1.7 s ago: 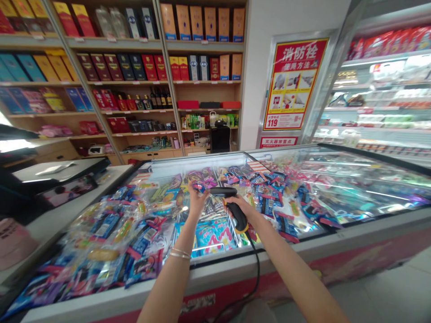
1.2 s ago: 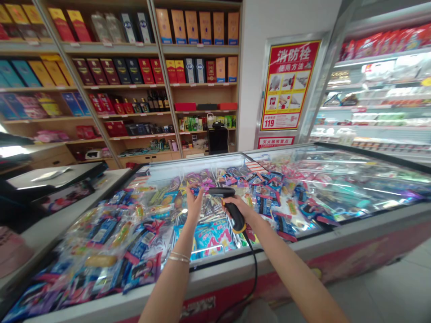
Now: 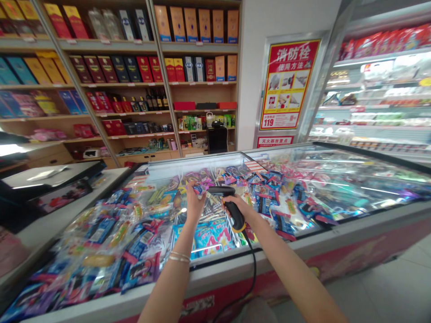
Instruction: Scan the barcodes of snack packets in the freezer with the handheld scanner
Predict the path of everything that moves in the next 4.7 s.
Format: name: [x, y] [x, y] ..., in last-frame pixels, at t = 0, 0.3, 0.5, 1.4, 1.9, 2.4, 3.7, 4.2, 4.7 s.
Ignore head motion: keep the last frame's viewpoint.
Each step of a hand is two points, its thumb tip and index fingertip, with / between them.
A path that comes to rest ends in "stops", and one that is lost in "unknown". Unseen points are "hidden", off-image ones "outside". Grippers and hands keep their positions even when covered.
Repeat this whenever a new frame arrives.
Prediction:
black and yellow barcode scanner: [230, 203] [229, 202] [226, 198] [166, 232] [168, 230] [238, 216] [292, 210] [265, 216] [258, 215]
blue and pink snack packet: [199, 189] [197, 190] [186, 189] [94, 240] [99, 235] hidden hidden hidden hidden
blue and pink snack packet: hidden hidden hidden hidden hidden hidden [232, 187] [226, 194] [224, 197]
left hand: [203, 193]/[198, 186] [204, 193]/[198, 186] [192, 188]/[187, 185] [110, 240]/[106, 225] [105, 240]/[105, 226] [158, 213]/[160, 203] [229, 187]/[233, 182] [221, 185]/[227, 188] [219, 183]/[226, 186]
right hand: [224, 199]/[224, 203] [223, 198]/[222, 202] [219, 195]/[219, 199] [163, 226]/[160, 234] [164, 224]/[161, 230] [233, 211]/[232, 214] [284, 204]/[283, 208] [256, 219]/[262, 229] [251, 219]/[254, 228]

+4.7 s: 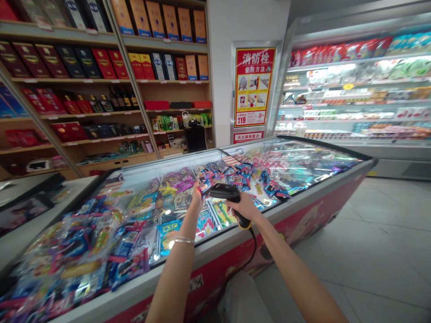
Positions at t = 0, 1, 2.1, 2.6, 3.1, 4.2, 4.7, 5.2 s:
black and yellow barcode scanner: [231, 198] [233, 197] [191, 213] [159, 233] [159, 234] [242, 204] [259, 192] [256, 192]
blue and pink snack packet: [204, 190] hidden [129, 210] [81, 245] [83, 250] hidden hidden hidden
clear packet with yellow snack: hidden hidden hidden hidden hidden [219, 197] [225, 190] [221, 184]
right hand: [226, 203]/[228, 209] [229, 202]/[232, 209] [181, 212]/[184, 214] [148, 231]/[152, 233] [149, 235]/[152, 237] [234, 203]/[235, 203] [253, 189]/[254, 191] [257, 189]/[249, 187]

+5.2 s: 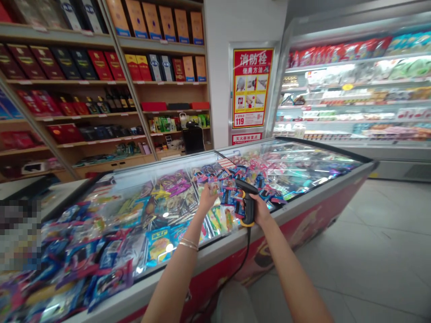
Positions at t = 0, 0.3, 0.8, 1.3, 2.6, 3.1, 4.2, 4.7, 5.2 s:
black and yellow barcode scanner: [248, 197] [242, 199] [224, 212] [213, 216] [210, 225] [210, 227] [201, 219] [198, 201] [147, 215]
clear packet with yellow snack: [213, 188] [207, 188] [191, 201] [188, 207] [180, 213] [174, 216] [166, 227] [129, 215] [35, 227]
left hand: [218, 194]/[212, 188] [213, 188]/[209, 182] [196, 202]/[196, 194] [191, 207]/[192, 198] [190, 211]/[190, 205] [180, 204]/[182, 204] [180, 227]/[180, 230] [149, 208]/[150, 210] [59, 219]/[52, 217]
right hand: [249, 195]/[241, 193] [241, 193]/[235, 197] [222, 202]/[219, 208] [213, 206]/[210, 212] [209, 214]/[204, 221] [203, 219]/[202, 220] [207, 228]/[212, 224] [197, 212]/[203, 215] [135, 213]/[139, 212]

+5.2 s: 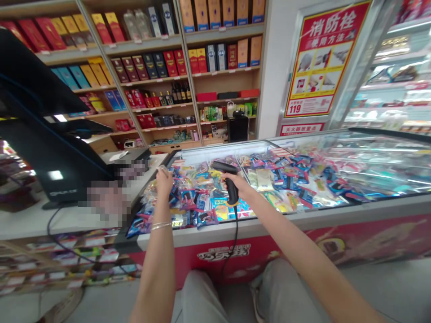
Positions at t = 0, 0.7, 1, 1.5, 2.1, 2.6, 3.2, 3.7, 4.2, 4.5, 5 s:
black and yellow barcode scanner: [229, 179] [222, 188] [240, 183] [332, 177] [335, 190] [333, 190] [314, 175] [295, 175] [261, 164] [257, 168] [257, 169]
clear packet with yellow snack: [164, 173] [158, 187] [163, 184] hidden hidden hidden hidden hidden hidden hidden hidden
blue and pink snack packet: hidden hidden hidden hidden [282, 179] [280, 182] [252, 167] [262, 174] [232, 164] [224, 167] [225, 166]
left hand: [172, 171]/[166, 170] [172, 181]/[167, 185] [181, 170]/[174, 171] [245, 166]/[242, 156] [288, 184]/[281, 177] [287, 186]/[284, 186] [256, 168]/[254, 166] [263, 179]/[258, 174] [235, 165]/[231, 163] [227, 166]/[224, 164] [226, 166]/[224, 165]
right hand: [221, 176]/[223, 176] [217, 184]/[218, 186] [235, 178]/[236, 180] [320, 171]/[322, 173] [324, 184]/[327, 186] [322, 185]/[326, 187] [303, 171]/[305, 173] [286, 172]/[287, 173] [257, 169]/[259, 169] [254, 173]/[257, 175] [255, 173]/[257, 174]

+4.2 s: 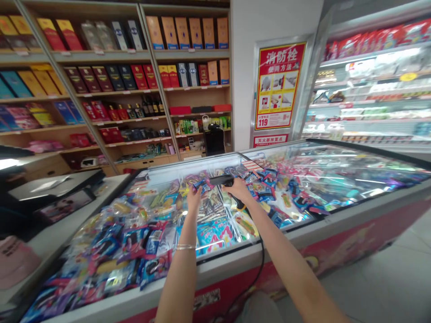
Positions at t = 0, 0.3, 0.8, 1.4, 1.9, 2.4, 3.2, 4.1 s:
black and yellow barcode scanner: [227, 185] [224, 190] [225, 190] [213, 190] [176, 216] [177, 218] [282, 189] [280, 193]
blue and pink snack packet: [199, 186] [190, 190] [192, 188] [158, 181] [115, 226] [116, 225] hidden hidden
blue and pink snack packet: hidden hidden hidden hidden hidden hidden [231, 183] [244, 192]
left hand: [201, 187]/[198, 185] [193, 188]/[191, 185] [193, 188]/[191, 186] [159, 187]/[152, 177] [124, 222]/[118, 215] [121, 219]/[116, 215] [244, 194]/[233, 183] [252, 196]/[239, 188]
right hand: [223, 191]/[226, 190] [221, 196]/[224, 197] [222, 196]/[224, 196] [205, 194]/[208, 192] [167, 217]/[169, 216] [167, 220]/[171, 222] [271, 186]/[274, 187] [271, 190]/[272, 193]

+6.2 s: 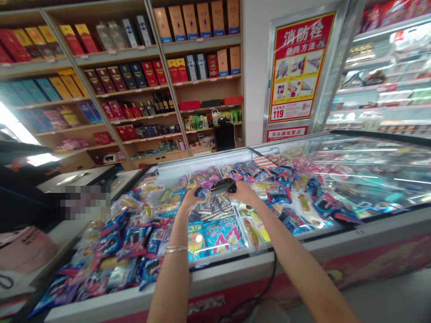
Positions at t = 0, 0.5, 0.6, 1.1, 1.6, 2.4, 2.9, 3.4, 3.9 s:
black and yellow barcode scanner: [226, 187] [222, 184] [216, 189] [192, 219] [195, 216] [197, 217] [268, 198] [283, 192] [287, 189]
blue and pink snack packet: [200, 192] [179, 182] [165, 185] [116, 224] [124, 219] [119, 215] [120, 217] hidden hidden
clear packet with pale snack: hidden hidden hidden hidden hidden hidden hidden [248, 219] [237, 187]
left hand: [203, 201]/[202, 186] [184, 187]/[173, 175] [173, 190]/[160, 178] [135, 223]/[122, 213] [142, 215]/[133, 208] [135, 209]/[131, 205] [211, 203]/[204, 190] [252, 223]/[243, 219] [242, 192]/[236, 181]
right hand: [228, 194]/[227, 187] [217, 190]/[220, 190] [208, 197]/[212, 196] [181, 219]/[185, 218] [187, 215]/[190, 214] [188, 215]/[191, 215] [256, 194]/[261, 193] [273, 187]/[276, 189] [278, 187]/[279, 187]

